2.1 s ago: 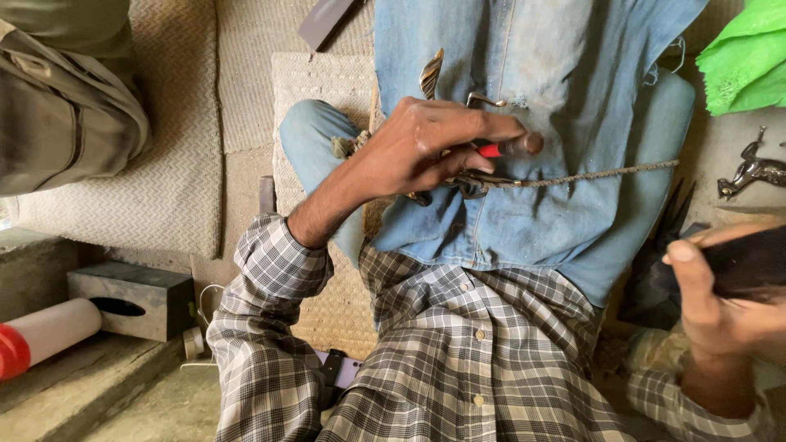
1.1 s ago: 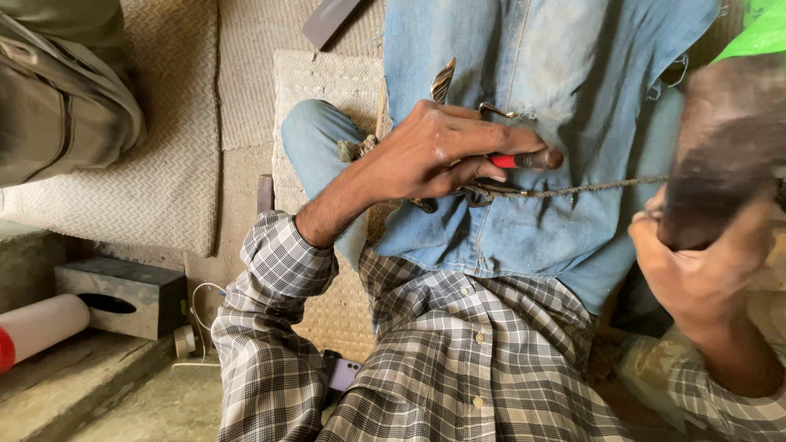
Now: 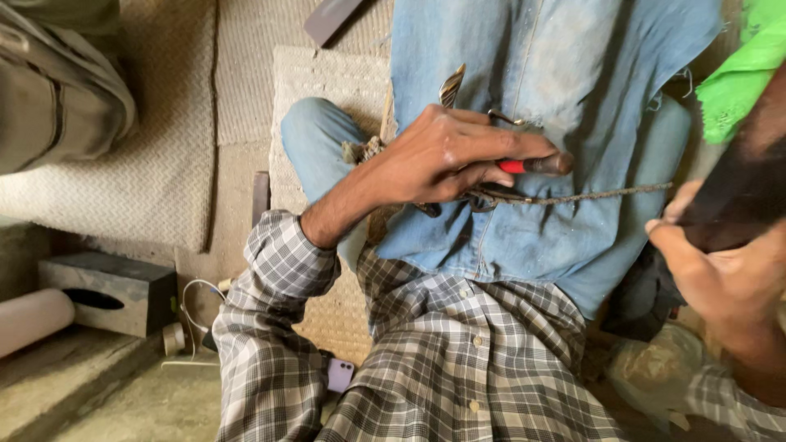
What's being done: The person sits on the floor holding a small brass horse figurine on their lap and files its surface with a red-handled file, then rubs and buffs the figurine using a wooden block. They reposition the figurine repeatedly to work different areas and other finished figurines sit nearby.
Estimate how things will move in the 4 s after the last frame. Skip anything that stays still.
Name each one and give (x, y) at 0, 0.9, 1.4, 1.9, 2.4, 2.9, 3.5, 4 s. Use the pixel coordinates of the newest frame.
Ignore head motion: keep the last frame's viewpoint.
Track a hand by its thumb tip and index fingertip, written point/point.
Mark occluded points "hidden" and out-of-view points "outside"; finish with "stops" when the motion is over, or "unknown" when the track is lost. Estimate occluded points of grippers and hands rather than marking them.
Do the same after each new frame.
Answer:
red-banded metal file: (531, 166) (531, 165) (535, 163) (569, 160) (580, 162) (579, 170) (607, 180) (545, 129)
dark wooden block: (743, 178) (654, 183) outside outside outside outside outside outside
left hand: (506, 177)/(544, 143) (517, 177)/(550, 147) (521, 186)/(546, 134) (547, 189)/(579, 142) (556, 195)/(592, 139) (567, 195)/(601, 150) (576, 199)/(615, 157) (548, 161)/(558, 105)
right hand: (660, 218)/(690, 197) (692, 218)/(746, 167) (740, 240)/outside outside outside outside outside outside

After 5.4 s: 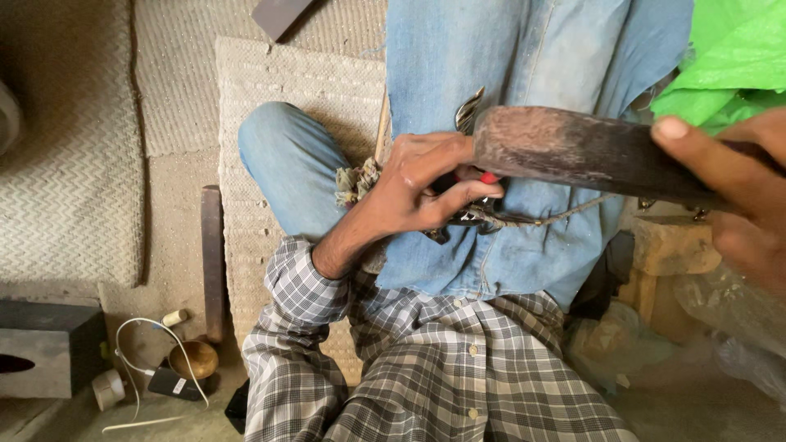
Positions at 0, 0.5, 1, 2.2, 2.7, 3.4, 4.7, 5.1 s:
red-banded metal file: (490, 177) (497, 167) (499, 171) (503, 168) (511, 170) hidden (502, 151) (504, 149)
dark wooden block: (614, 155) (629, 143) (622, 140) (624, 133) (675, 108) (661, 156) hidden (640, 106)
left hand: (494, 196)/(508, 146) (497, 196)/(512, 147) (496, 196)/(507, 154) (503, 190)/(518, 155) (504, 194)/(511, 162) (504, 179)/(513, 140) (504, 178)/(522, 131) (504, 174)/(522, 130)
right hand: (712, 194)/(682, 130) (696, 187)/(699, 133) (697, 190)/(695, 142) (716, 175)/(704, 117) (737, 182)/(702, 125) (749, 187)/(715, 131) (728, 178)/(691, 126) (719, 167)/(683, 115)

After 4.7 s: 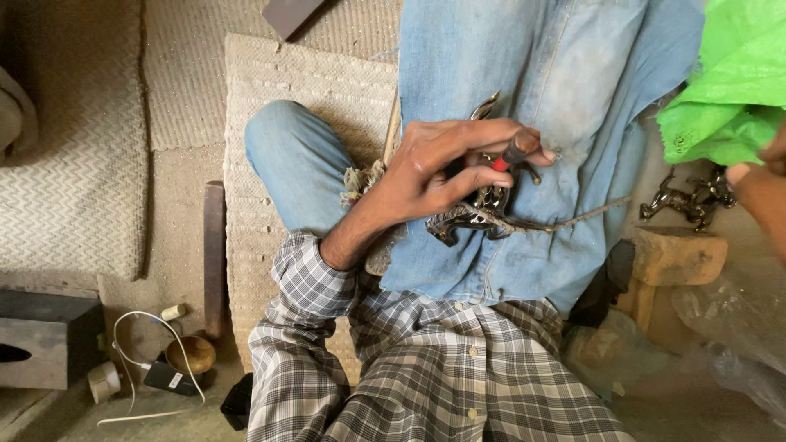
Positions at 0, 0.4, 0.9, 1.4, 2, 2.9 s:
red-banded metal file: (507, 157) (509, 155) (505, 159) (473, 151) (482, 165) (473, 181)
dark wooden block: hidden (645, 117) (677, 93) (649, 139) (590, 199) (555, 184)
left hand: (508, 184)/(528, 137) (508, 180)/(528, 137) (506, 184)/(522, 140) (483, 175)/(487, 130) (467, 190)/(499, 145) (448, 196)/(487, 160)
right hand: (730, 191)/(695, 138) (722, 180)/(687, 127) (725, 181)/(692, 128) (682, 184)/(717, 131) (561, 243)/(621, 201) (582, 234)/(609, 181)

